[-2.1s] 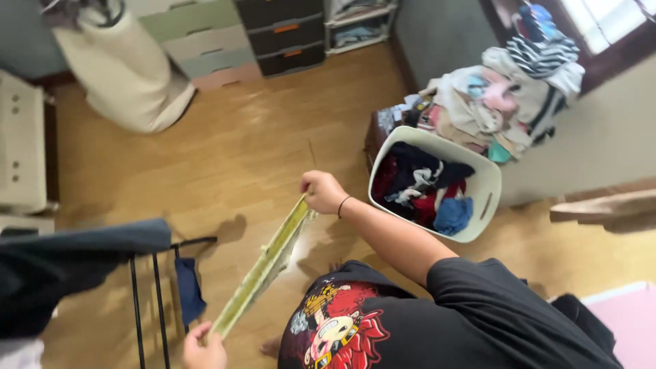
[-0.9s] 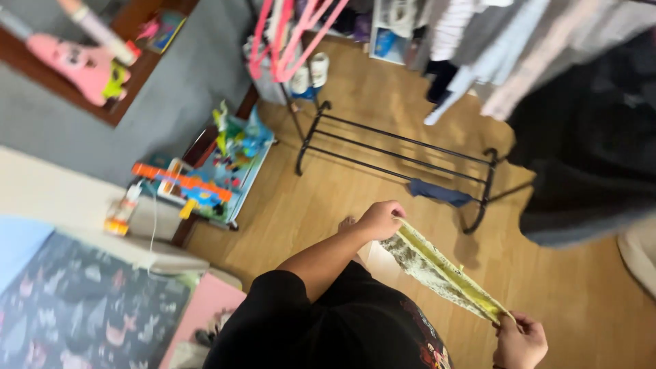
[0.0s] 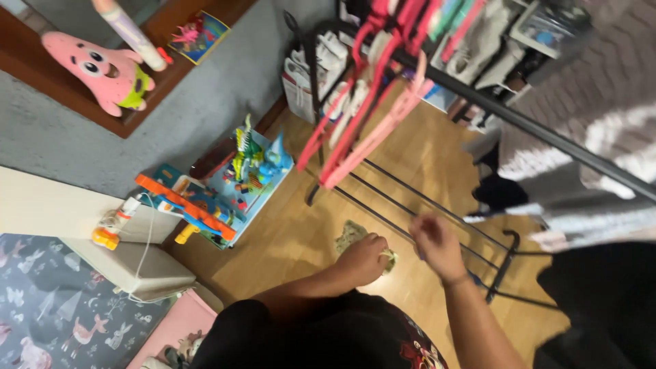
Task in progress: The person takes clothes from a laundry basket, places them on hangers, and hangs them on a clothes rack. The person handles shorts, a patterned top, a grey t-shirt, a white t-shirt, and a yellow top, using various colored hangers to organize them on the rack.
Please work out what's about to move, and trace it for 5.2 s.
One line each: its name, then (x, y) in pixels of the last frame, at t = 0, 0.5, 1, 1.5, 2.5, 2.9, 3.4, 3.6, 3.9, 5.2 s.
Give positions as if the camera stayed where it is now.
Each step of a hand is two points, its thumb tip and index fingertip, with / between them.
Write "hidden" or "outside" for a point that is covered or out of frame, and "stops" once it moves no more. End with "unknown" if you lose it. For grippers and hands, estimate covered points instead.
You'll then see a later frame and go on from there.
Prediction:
yellow-green patterned shorts: (359, 244) (362, 232) (377, 244) (384, 234) (383, 233) (383, 233) (383, 234) (388, 233) (384, 234) (396, 226)
small light pink hanger: (379, 128) (402, 126) (421, 127) (412, 128) (445, 111) (445, 111) (445, 111) (445, 111) (445, 111) (518, 205)
black hanger: hidden hidden hidden (395, 94) (383, 101) (378, 106) (378, 125) (376, 108) (378, 106) (397, 108)
left hand: (385, 257)/(384, 249) (371, 235)/(368, 228) (370, 228)/(366, 225) (375, 223)/(374, 220) (370, 220)/(372, 214) (372, 219)/(373, 216) (378, 214)/(370, 215) (378, 217)/(377, 216) (375, 219)/(374, 215) (390, 211)/(391, 206)
right hand: (409, 227)/(415, 218) (385, 134)/(398, 132) (404, 138)/(414, 131) (390, 139)/(405, 122) (376, 105)/(405, 94) (370, 115)/(399, 101) (361, 138)/(386, 117) (372, 114)/(396, 97) (383, 103)/(401, 93) (499, 215)/(509, 205)

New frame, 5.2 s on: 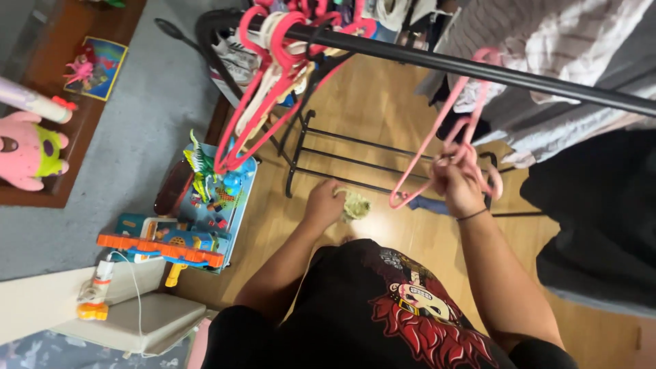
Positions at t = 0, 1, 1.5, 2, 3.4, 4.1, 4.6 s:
yellow-green patterned shorts: (355, 206) (393, 201) (399, 207) (401, 200) (432, 193) (423, 188) (423, 193)
small light pink hanger: (451, 149) (449, 212) (431, 212) (446, 215) (441, 164) stops
left hand: (344, 194)/(343, 188) (394, 177)/(385, 179) (356, 145)/(349, 154) (351, 130)/(345, 139) (379, 157)/(370, 145) (366, 126)/(358, 135) (380, 131)/(354, 131)
right hand: (440, 163)/(447, 149) (450, 209)/(414, 220) (433, 224)/(441, 246) (445, 227)/(458, 251) (503, 201)/(501, 197) (465, 219)/(491, 193) (491, 208)/(486, 195)

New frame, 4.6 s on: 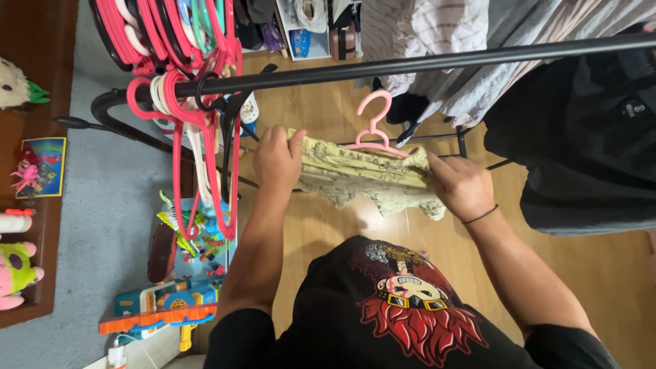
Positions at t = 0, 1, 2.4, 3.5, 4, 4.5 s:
yellow-green patterned shorts: (369, 178) (394, 179) (383, 178) (382, 174) (385, 148) (365, 158)
small light pink hanger: (373, 144) (382, 147) (404, 158) (377, 144) (363, 107) (352, 118)
left hand: (307, 135)/(286, 144) (320, 158)/(323, 150) (309, 137)/(314, 131) (366, 109)/(386, 115) (364, 100)/(355, 80) (336, 71)/(337, 63)
right hand: (437, 169)/(427, 160) (474, 168)/(474, 163) (458, 194)/(460, 181) (424, 191)/(429, 174) (413, 158)/(415, 153) (417, 155)/(414, 147)

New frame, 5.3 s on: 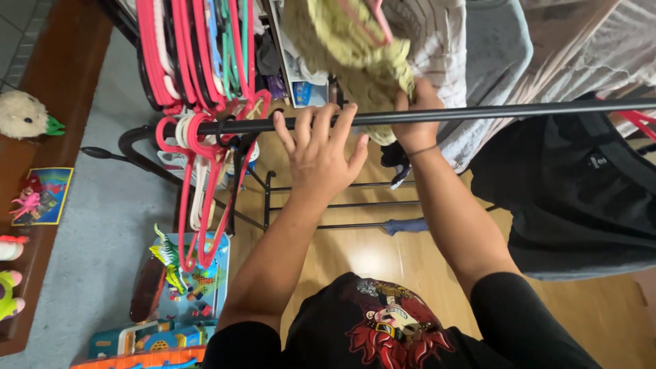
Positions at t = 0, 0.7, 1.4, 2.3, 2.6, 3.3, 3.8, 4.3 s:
yellow-green patterned shorts: (348, 51) (379, 42) (384, 50) hidden hidden hidden hidden hidden
small light pink hanger: (375, 18) (384, 6) outside hidden hidden hidden hidden hidden
right hand: (402, 86)/(405, 83) (406, 52)/(425, 36) (420, 76)/(441, 55) (523, 341)/(525, 341) outside outside outside outside

